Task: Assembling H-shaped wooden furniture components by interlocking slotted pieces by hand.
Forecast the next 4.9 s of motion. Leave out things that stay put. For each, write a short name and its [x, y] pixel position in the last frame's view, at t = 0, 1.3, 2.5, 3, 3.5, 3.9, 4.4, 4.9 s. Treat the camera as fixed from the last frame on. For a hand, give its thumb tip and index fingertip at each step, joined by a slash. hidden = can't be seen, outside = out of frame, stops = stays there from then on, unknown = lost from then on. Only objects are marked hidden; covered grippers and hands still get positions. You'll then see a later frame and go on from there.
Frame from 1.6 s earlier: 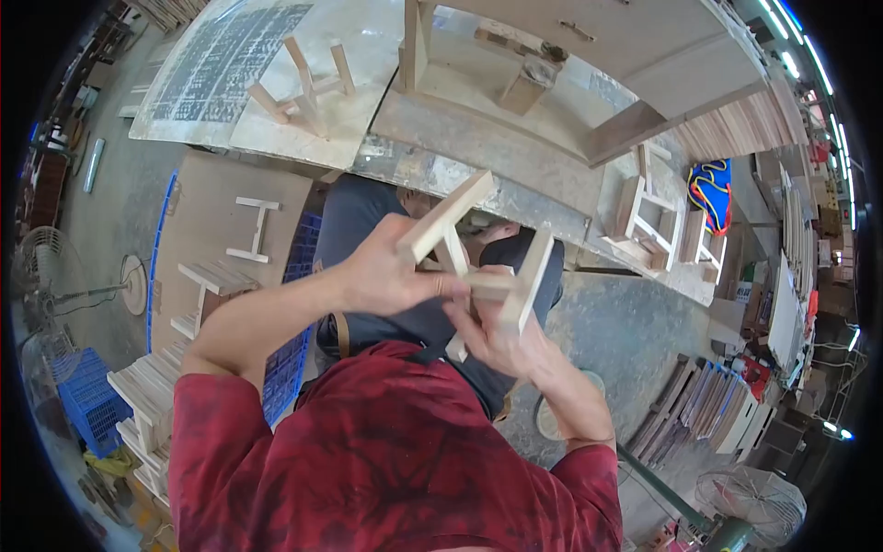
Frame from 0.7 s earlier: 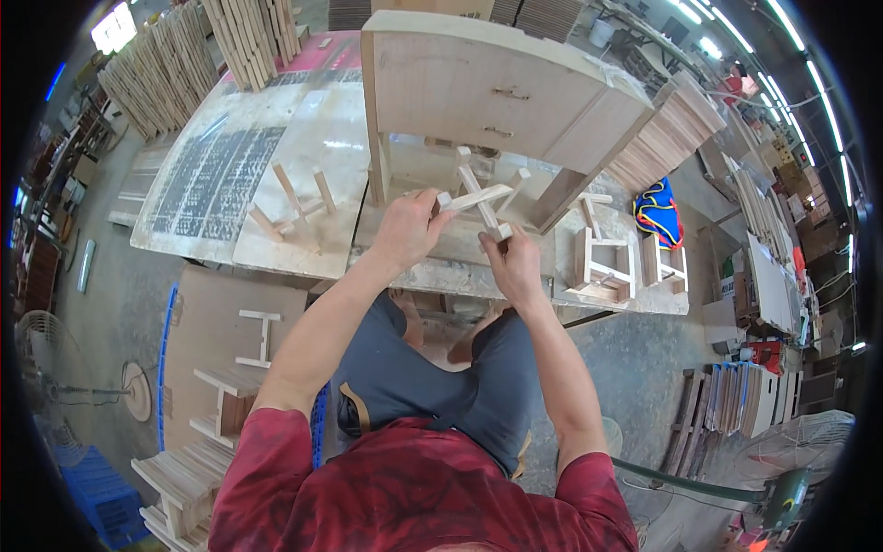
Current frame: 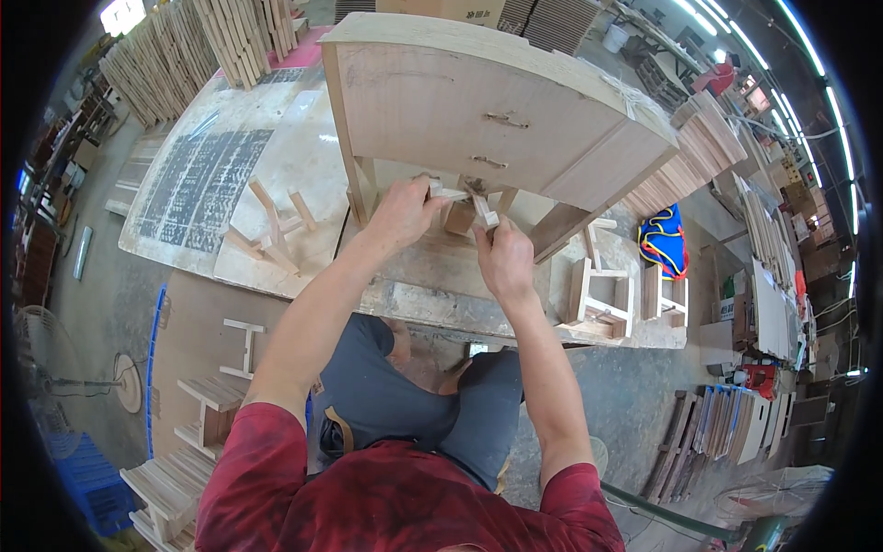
cross-shaped wooden stand: [466, 201] [446, 221] [262, 244] [260, 219] [276, 207] stops
H-shaped wooden piece: [246, 349] [246, 349] [246, 349] [246, 349] [246, 349] [246, 349] [203, 343] [411, 376]
H-shaped wooden piece: hidden hidden hidden hidden hidden [611, 310] [611, 361] [396, 348]
left hand: [446, 197]/[426, 196] [426, 214]/[409, 208] [271, 254]/[252, 234] [257, 236]/[245, 239] [223, 286]/[197, 280] [256, 361]/[247, 360] [216, 346]/[223, 349] [383, 405]/[380, 388]
right hand: [477, 230]/[491, 233] [466, 261]/[476, 257] [298, 274]/[312, 249] [571, 325]/[580, 307] [625, 318]/[629, 312] [631, 308]/[635, 299] [603, 361]/[612, 352] [411, 386]/[417, 356]

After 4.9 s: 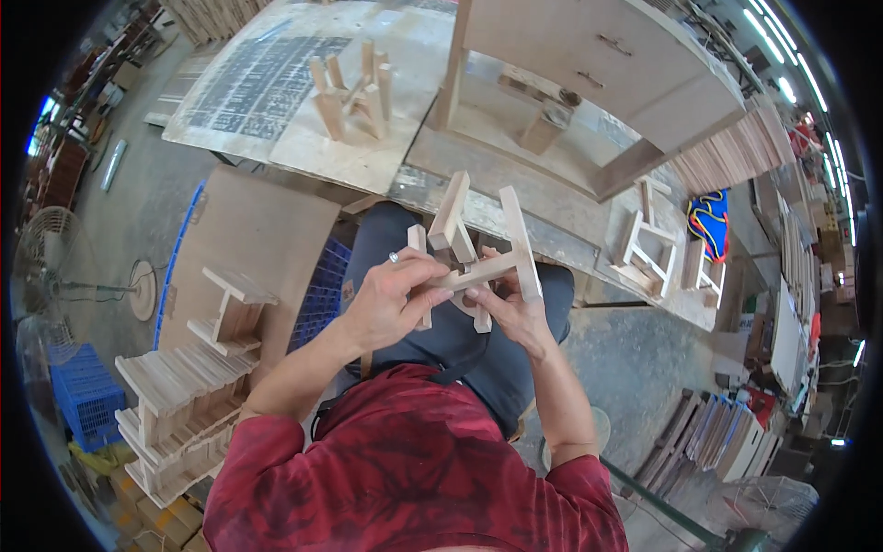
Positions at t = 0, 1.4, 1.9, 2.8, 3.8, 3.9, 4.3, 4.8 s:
H-shaped wooden piece: [476, 272] [491, 244] [498, 229] [332, 48] [352, 93] [354, 89] [346, 80] [360, 80]
H-shaped wooden piece: [461, 246] [540, 239] [528, 214] [295, 23] [335, 77] [338, 72] [352, 59] [375, 75]
left hand: [443, 297]/[444, 277] [480, 258]/[483, 238] [487, 233]/[492, 208] [305, 125]/[277, 101] [365, 134]/[335, 112] [376, 127]/[341, 106] [351, 124]/[332, 113] [343, 116]/[325, 102]
right hand: [471, 288]/[479, 260] [512, 261]/[506, 254] [535, 281]/[525, 257] [407, 60]/[406, 58] [397, 70]/[410, 73] [394, 62]/[407, 69] [378, 112]/[392, 112] [660, 283]/[666, 272]

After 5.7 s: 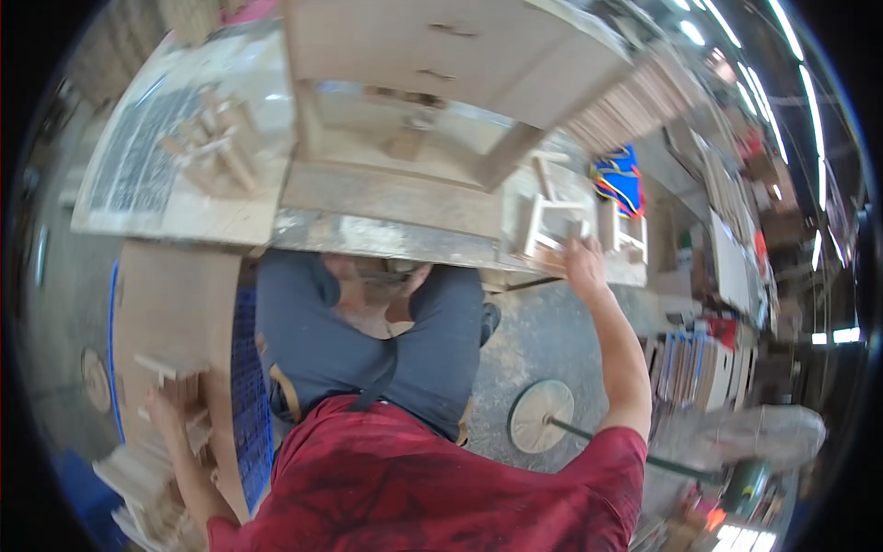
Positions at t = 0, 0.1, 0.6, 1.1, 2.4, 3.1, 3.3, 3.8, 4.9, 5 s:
H-shaped wooden piece: [160, 389] [160, 373] [154, 370] [339, 337] [388, 288] [293, 232] [240, 238] [257, 84] [272, 119] [276, 122]
H-shaped wooden piece: [555, 240] [562, 251] [571, 259] [400, 266] [419, 293] [321, 228] [240, 217] [254, 78] [267, 111] [271, 114]
left hand: [155, 398]/[145, 391] [164, 388]/[157, 379] [157, 379]/[153, 376] [312, 363]/[315, 337] [381, 312]/[379, 260] [268, 262]/[260, 235] [213, 255]/[190, 226] [252, 174]/[213, 156] [261, 181]/[220, 155] [263, 179]/[222, 153]
right hand: [563, 258]/[564, 253] [575, 264]/[577, 257] [583, 269]/[590, 267] [408, 304]/[409, 293] [398, 309]/[399, 293] [355, 228]/[343, 234] [270, 191]/[262, 192] [260, 57]/[266, 55] [271, 72]/[288, 84] [274, 77]/[298, 86]

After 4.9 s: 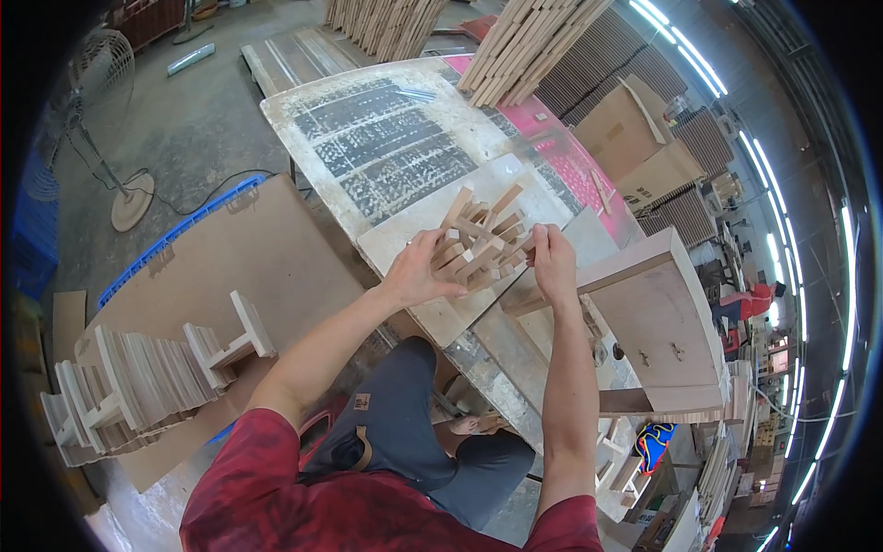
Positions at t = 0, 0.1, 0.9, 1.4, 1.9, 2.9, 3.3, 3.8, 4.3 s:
H-shaped wooden piece: [483, 235] [483, 240] [475, 254] [474, 246] [473, 250] [426, 213] [429, 202] hidden hidden
H-shaped wooden piece: [490, 230] [490, 234] [482, 250] [481, 242] [479, 248] [431, 216] [434, 204] hidden hidden
H-shaped wooden piece: hidden hidden hidden hidden hidden hidden hidden [187, 322] [219, 316]
H-shaped wooden piece: hidden hidden hidden hidden hidden hidden [579, 469] [631, 473] [632, 492]
left hand: [462, 293]/[442, 234] [466, 294]/[445, 235] [463, 292]/[445, 234] [465, 281]/[444, 232] [455, 286]/[445, 234] [421, 258]/[416, 223] [269, 288]/[259, 263] [223, 318]/[209, 295] [226, 345]/[219, 334]
right hand: [537, 226]/[533, 240] [533, 230]/[535, 247] [520, 256]/[529, 247] [477, 273]/[491, 259] [473, 299]/[530, 263] [548, 454]/[558, 444] [586, 484]/[588, 475] [622, 489]/[622, 482] [616, 501]/[618, 491]

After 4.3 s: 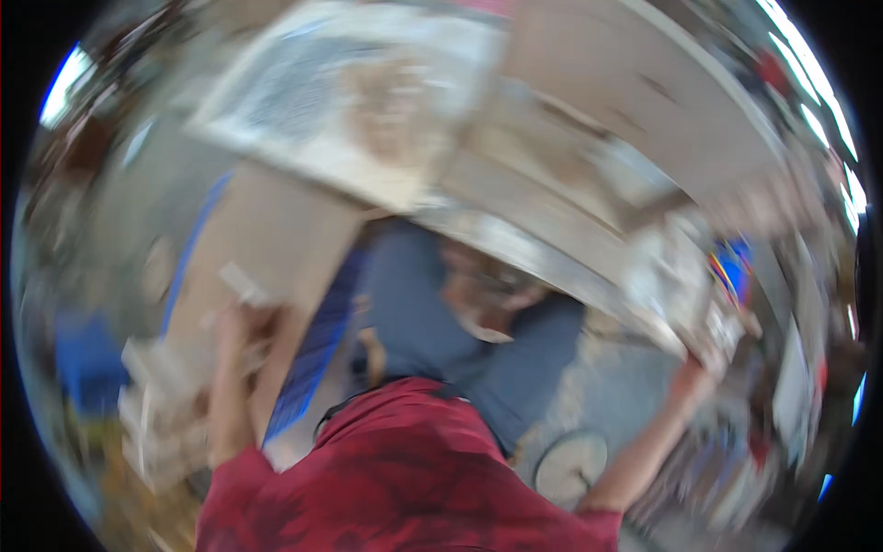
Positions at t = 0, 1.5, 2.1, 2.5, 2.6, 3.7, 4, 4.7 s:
H-shaped wooden piece: [241, 301] [495, 247] [507, 296] [506, 297] [501, 294] [529, 294] [536, 298] [535, 306]
H-shaped wooden piece: [720, 331] [536, 310] [518, 291] [500, 289] [499, 289] [570, 323] [575, 328] [565, 340]
left hand: [257, 321]/[249, 316] [466, 286]/[473, 262] [471, 317]/[473, 295] [482, 310]/[481, 301] [481, 308]/[480, 301] [529, 340]/[545, 291] [535, 349]/[549, 294] [519, 349]/[530, 327]
right hand: [705, 347]/[705, 334] [559, 316]/[532, 316] [536, 317]/[520, 310] [513, 321]/[506, 311] [509, 319]/[504, 309] [531, 340]/[540, 321] [541, 338]/[549, 327] [533, 354]/[543, 327]

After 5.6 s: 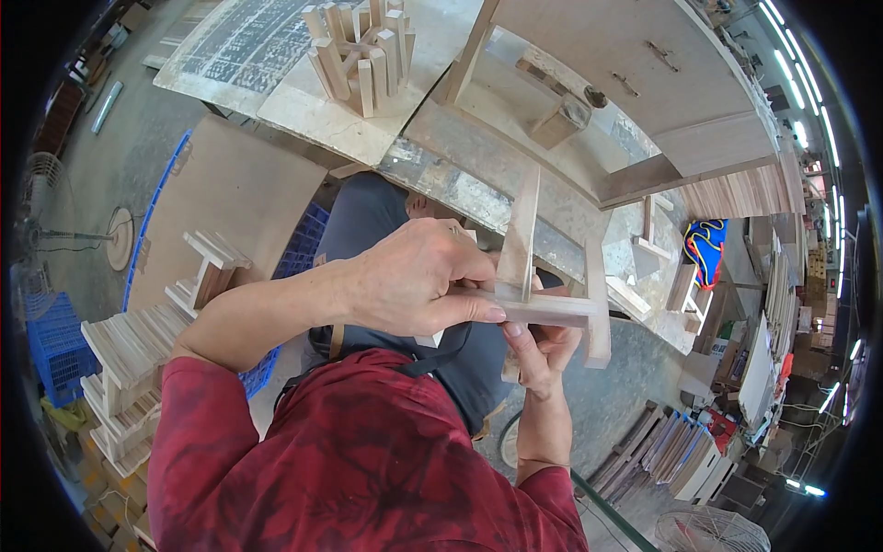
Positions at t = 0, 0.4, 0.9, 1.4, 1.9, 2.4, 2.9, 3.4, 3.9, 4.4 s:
H-shaped wooden piece: [512, 269] [499, 253] [501, 255] [502, 275] [491, 270] [494, 242] [522, 189] [561, 132] [569, 117] [567, 115]
H-shaped wooden piece: [541, 310] [531, 286] [530, 288] [538, 323] [532, 304] [516, 241] [529, 188] [568, 133] [576, 118] [575, 118]
left hand: [488, 318]/[494, 284] [489, 290]/[484, 264] [478, 297]/[479, 261] [497, 324]/[516, 280] [498, 309]/[510, 268] [494, 244]/[494, 218] [508, 162]/[505, 184] [460, 130]/[479, 107] [449, 98]/[442, 50] [492, 133]/[496, 92]
right hand: [505, 327]/[524, 296] [501, 305]/[522, 267] [499, 305]/[511, 274] [495, 326]/[509, 300] [501, 303]/[509, 293] [534, 296]/[536, 268] [523, 240]/[534, 233] [559, 172]/[566, 174] [568, 149]/[576, 158] [567, 146]/[577, 157]

